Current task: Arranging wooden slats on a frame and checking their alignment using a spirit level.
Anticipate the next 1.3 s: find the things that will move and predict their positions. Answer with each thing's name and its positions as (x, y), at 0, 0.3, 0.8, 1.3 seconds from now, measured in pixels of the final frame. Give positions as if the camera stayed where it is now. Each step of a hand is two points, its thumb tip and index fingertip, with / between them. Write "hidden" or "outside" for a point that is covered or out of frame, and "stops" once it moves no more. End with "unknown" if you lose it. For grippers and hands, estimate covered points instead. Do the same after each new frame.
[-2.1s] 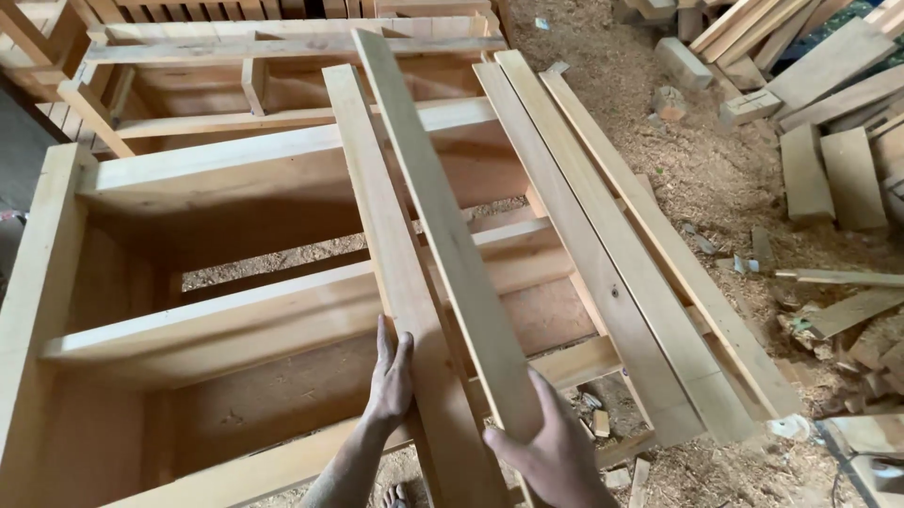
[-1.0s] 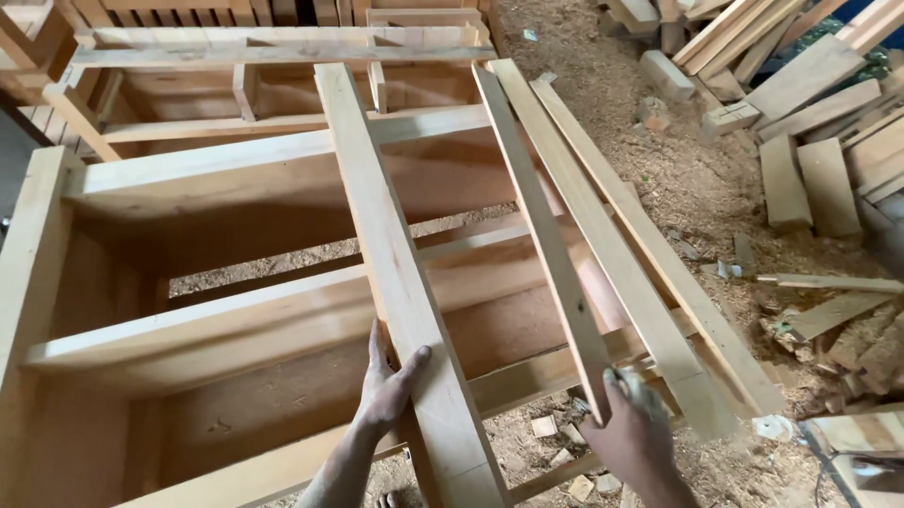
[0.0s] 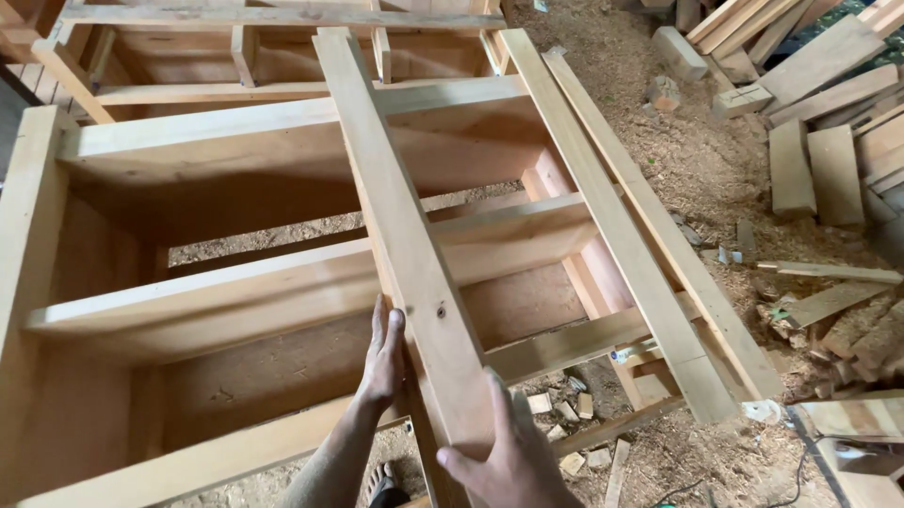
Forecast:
yellowish wooden slat: (610, 220) (610, 220) (559, 244) (403, 245)
right hand: (449, 453)/(495, 368) (559, 370)/(599, 337) (568, 386)/(599, 350) (468, 449)/(514, 379)

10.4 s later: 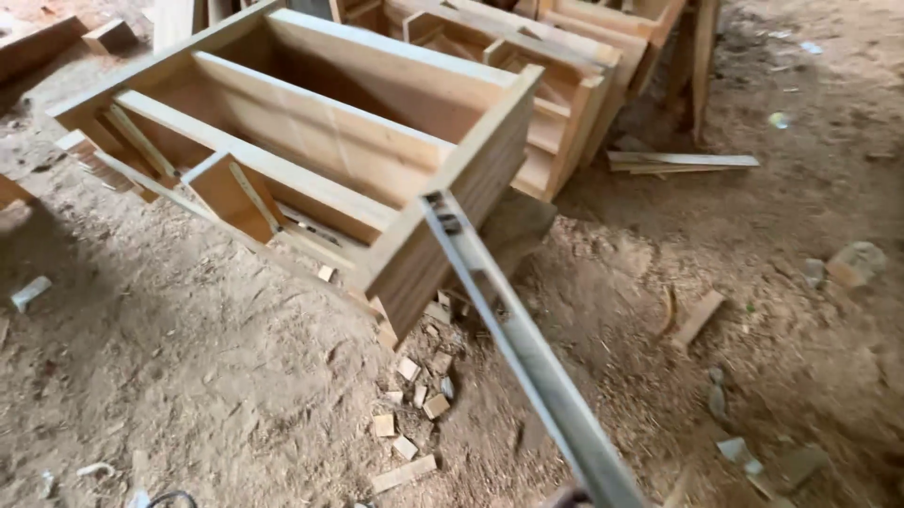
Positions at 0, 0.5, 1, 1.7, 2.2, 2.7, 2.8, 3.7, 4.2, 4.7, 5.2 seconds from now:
Stanley spirit level: hidden (443, 181) (389, 102) (333, 61) (327, 62) (339, 54) (342, 56) (345, 48) stops

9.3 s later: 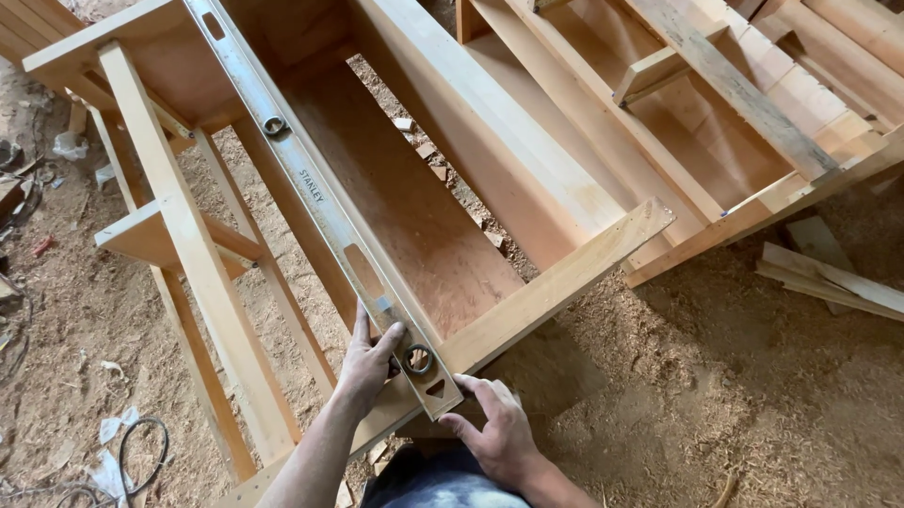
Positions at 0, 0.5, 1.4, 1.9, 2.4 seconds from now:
left hand: (400, 327)/(361, 293) (402, 326)/(361, 294) (381, 358)/(342, 329) outside (270, 463)/(303, 462)
right hand: (442, 416)/(458, 377) (443, 416)/(460, 376) (493, 479)/(500, 441) unknown

